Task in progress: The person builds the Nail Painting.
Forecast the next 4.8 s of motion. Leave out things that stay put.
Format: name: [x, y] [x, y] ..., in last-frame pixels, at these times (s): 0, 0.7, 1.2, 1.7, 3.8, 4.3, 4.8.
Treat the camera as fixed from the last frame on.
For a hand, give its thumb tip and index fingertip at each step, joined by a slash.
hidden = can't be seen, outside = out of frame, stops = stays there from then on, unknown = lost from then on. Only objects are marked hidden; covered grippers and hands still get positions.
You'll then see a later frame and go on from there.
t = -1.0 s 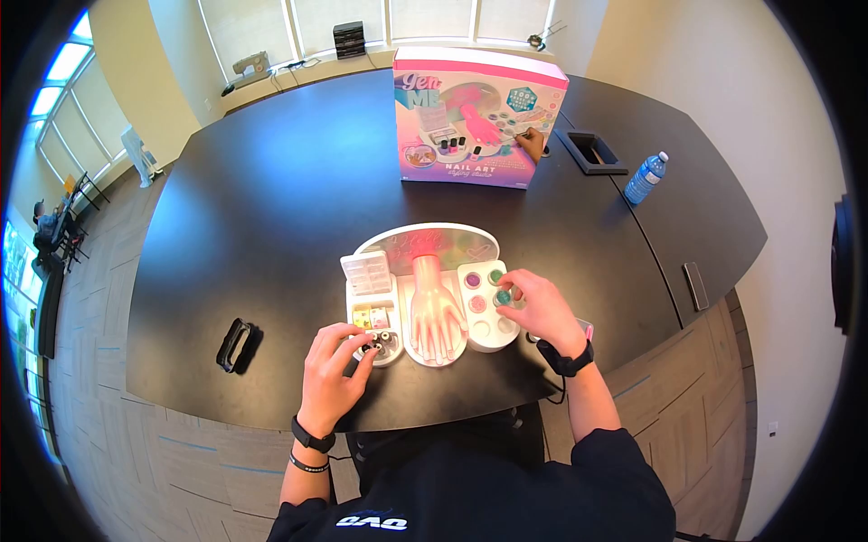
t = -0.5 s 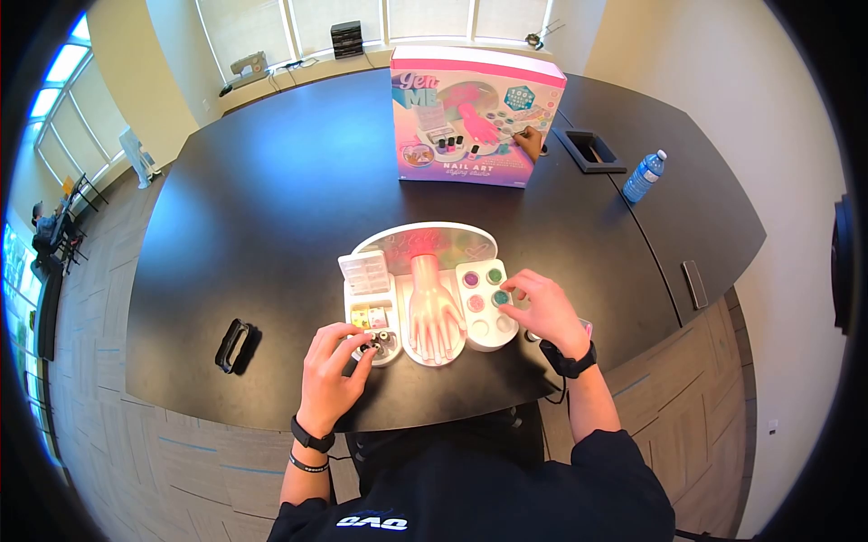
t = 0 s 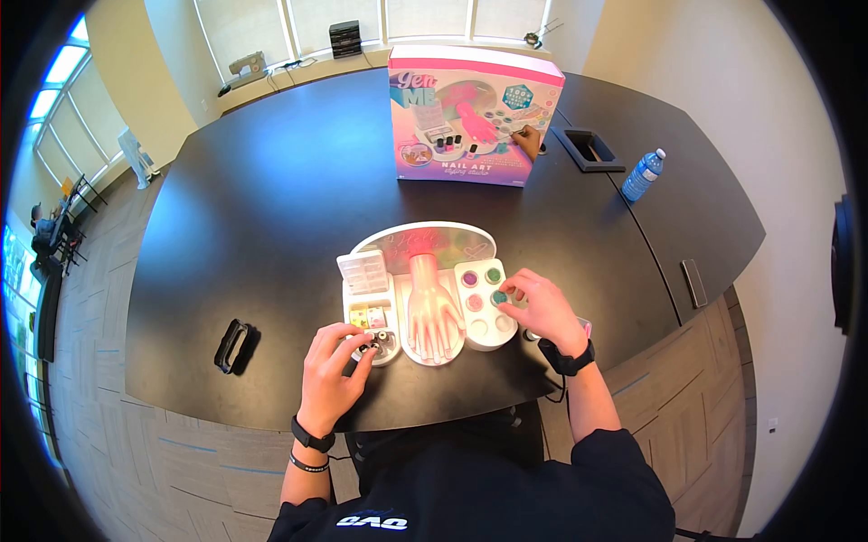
silver glitter pot: hidden [534, 332] [535, 331] [530, 315] [480, 327] stops
right hand: [500, 303]/[504, 290] [525, 321]/[529, 303] [534, 340]/[535, 321] [531, 324]/[536, 306] [492, 326]/[494, 309] [545, 322]/[544, 303] [560, 331]/[557, 312]

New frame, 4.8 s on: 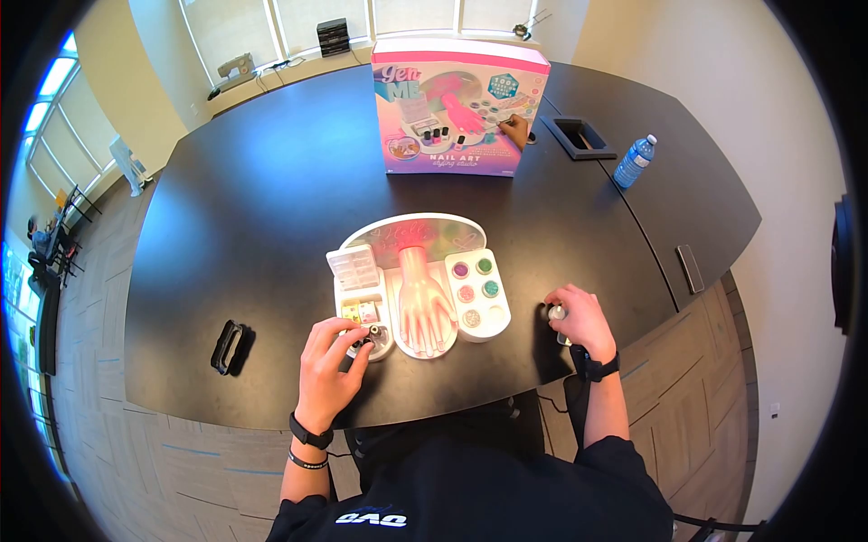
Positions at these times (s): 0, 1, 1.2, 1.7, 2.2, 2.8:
white glitter pot: [557, 312] [506, 311] [499, 313] stops
right hand: [555, 320]/[551, 301] [503, 316]/[503, 300] [497, 319]/[498, 304] [493, 322]/[496, 304] [498, 317]/[499, 305] [498, 316]/[498, 303]

